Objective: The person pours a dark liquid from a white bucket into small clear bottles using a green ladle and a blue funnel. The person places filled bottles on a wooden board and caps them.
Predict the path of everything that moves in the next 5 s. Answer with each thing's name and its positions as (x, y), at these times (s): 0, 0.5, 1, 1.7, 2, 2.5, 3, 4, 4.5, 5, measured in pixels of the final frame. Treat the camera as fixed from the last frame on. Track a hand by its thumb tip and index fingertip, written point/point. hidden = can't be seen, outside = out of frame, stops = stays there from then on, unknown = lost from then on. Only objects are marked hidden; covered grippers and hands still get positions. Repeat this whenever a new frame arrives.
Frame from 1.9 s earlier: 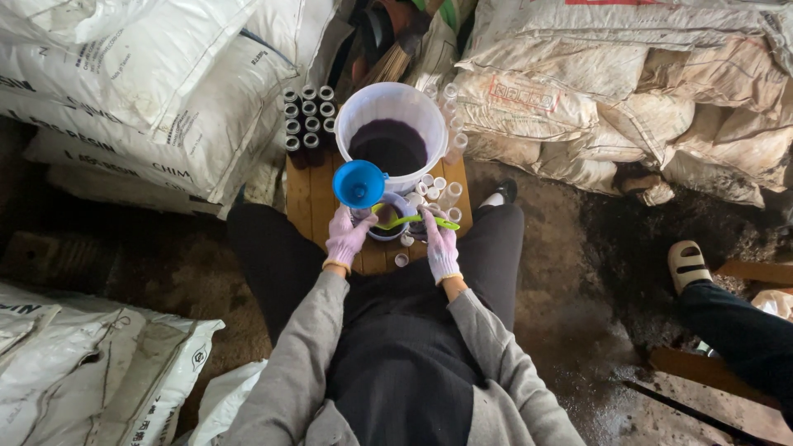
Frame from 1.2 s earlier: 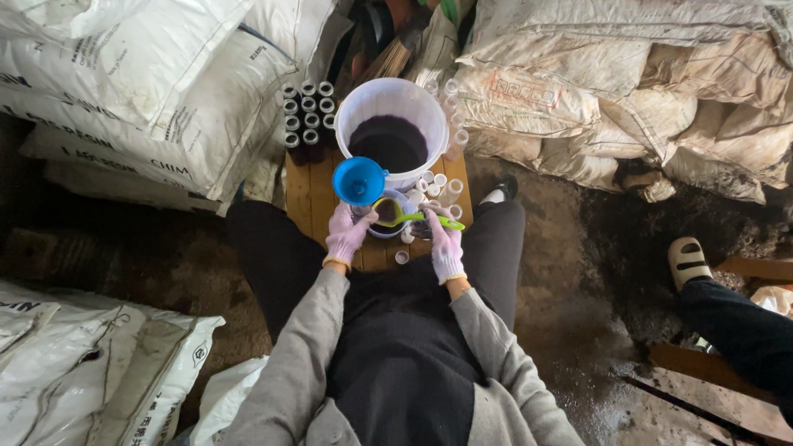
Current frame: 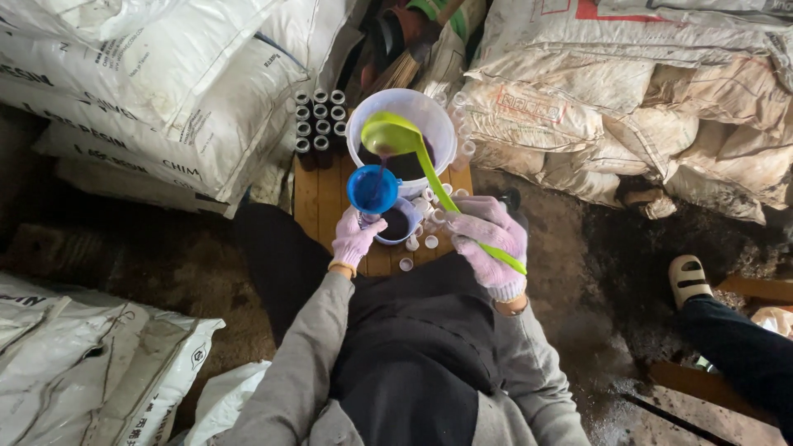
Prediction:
green ladle: (434, 183) (475, 196) (421, 228) (419, 228) (419, 228) (421, 228) (425, 230) (458, 215) (445, 202) (457, 196)
right hand: (452, 242)/(442, 233) (491, 206)/(488, 195) (420, 226)/(425, 220) (417, 232)/(425, 222) (417, 230)/(424, 221) (420, 230)/(426, 222) (427, 228)/(425, 222) (501, 212)/(489, 203) (459, 233)/(447, 224) (475, 268)/(464, 246)

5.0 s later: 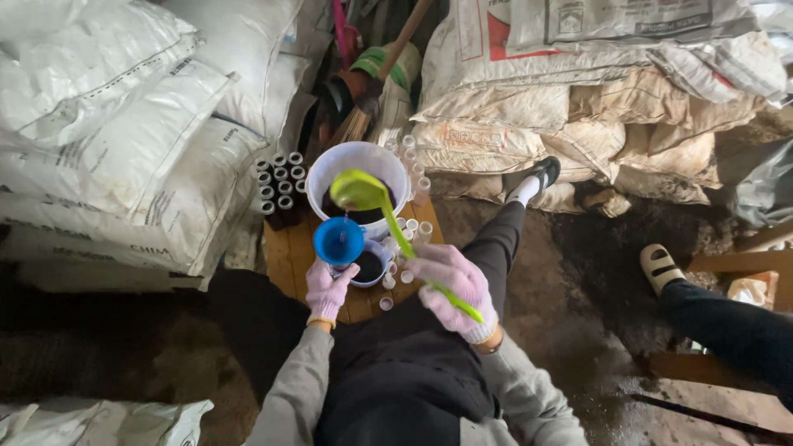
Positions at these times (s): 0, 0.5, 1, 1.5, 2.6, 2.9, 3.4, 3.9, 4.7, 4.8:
green ladle: (398, 235) (383, 274) (381, 275) (388, 272) (386, 273) (382, 281) (377, 283) (388, 275) (385, 287) (381, 277)
blue funnel: (338, 242) (338, 243) (334, 243) (335, 242) (323, 237) (319, 243) (338, 237) (330, 233) (324, 244) (322, 243)
left hand: (360, 269)/(341, 265) (357, 267)/(345, 267) (356, 267)/(344, 267) (354, 270)/(342, 269) (348, 263)/(332, 262) (343, 269)/(328, 256) (355, 271)/(338, 259) (349, 272)/(334, 261) stops
right hand: (424, 297)/(412, 278) (383, 276)/(379, 267) (360, 267)/(367, 263) (383, 262)/(382, 266) (386, 260)/(383, 259) (387, 283)/(378, 265) (373, 299)/(362, 290) (408, 281)/(403, 266) (372, 282)/(370, 283) (379, 271)/(374, 265)

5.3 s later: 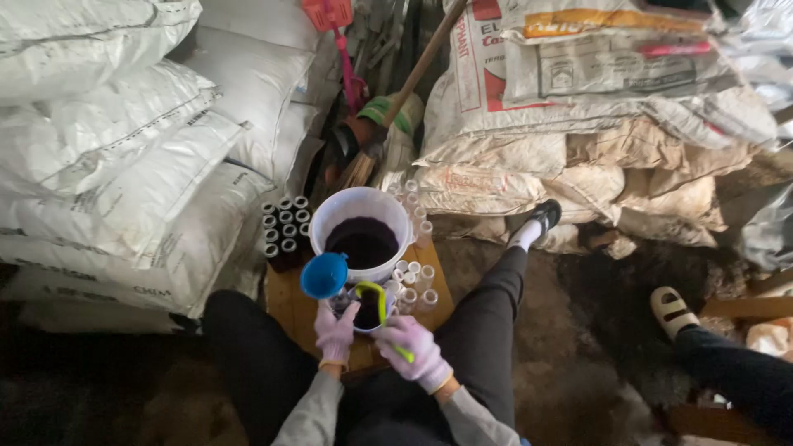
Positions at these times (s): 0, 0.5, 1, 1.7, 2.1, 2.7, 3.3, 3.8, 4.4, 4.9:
green ladle: (383, 317) (395, 323) (396, 308) (386, 321) (385, 323) (400, 314) (389, 312) (392, 317) (423, 292) (420, 267)
blue funnel: (323, 276) (319, 278) (330, 272) (328, 278) (343, 278) (339, 288) (336, 280) (337, 280) (338, 277) (350, 280)
left hand: (354, 304)/(340, 294) (355, 307)/(343, 297) (355, 308)/(342, 291) (354, 310)/(345, 299) (360, 312)/(349, 300) (365, 309)/(353, 300) (362, 305)/(352, 295) (360, 306)/(349, 298) (361, 303)/(347, 292) (371, 304)/(356, 305)
right hand: (381, 346)/(374, 332) (386, 323)/(379, 314) (410, 318)/(401, 308) (384, 346)/(381, 331) (382, 342)/(378, 327) (395, 325)/(389, 318) (390, 340)/(385, 327) (395, 323)/(390, 312) (457, 285)/(444, 278) (450, 272)/(443, 270)

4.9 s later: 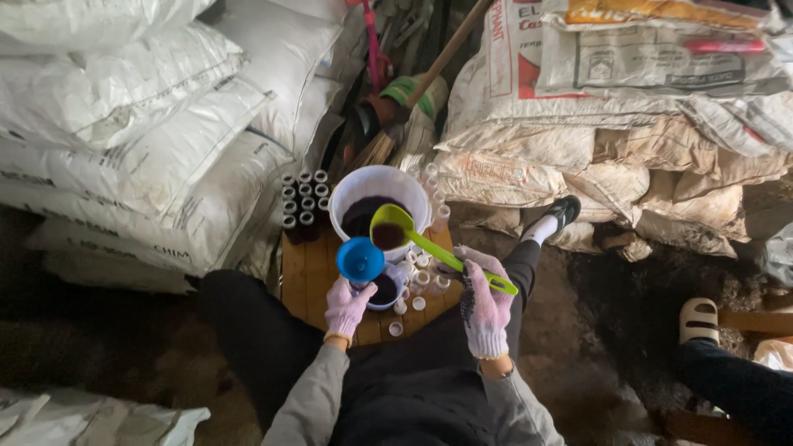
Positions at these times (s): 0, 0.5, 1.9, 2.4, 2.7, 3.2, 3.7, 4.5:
green ladle: (436, 251) (422, 248) (401, 292) (401, 292) (405, 307) (405, 306) (396, 302) (397, 308)
right hand: (467, 259)/(459, 257) (453, 283)/(445, 268) (394, 296)/(398, 285) (417, 283)/(410, 279) (391, 303)/(390, 295) (390, 306)/(388, 296) (387, 321)/(385, 309) (394, 324)/(390, 315)

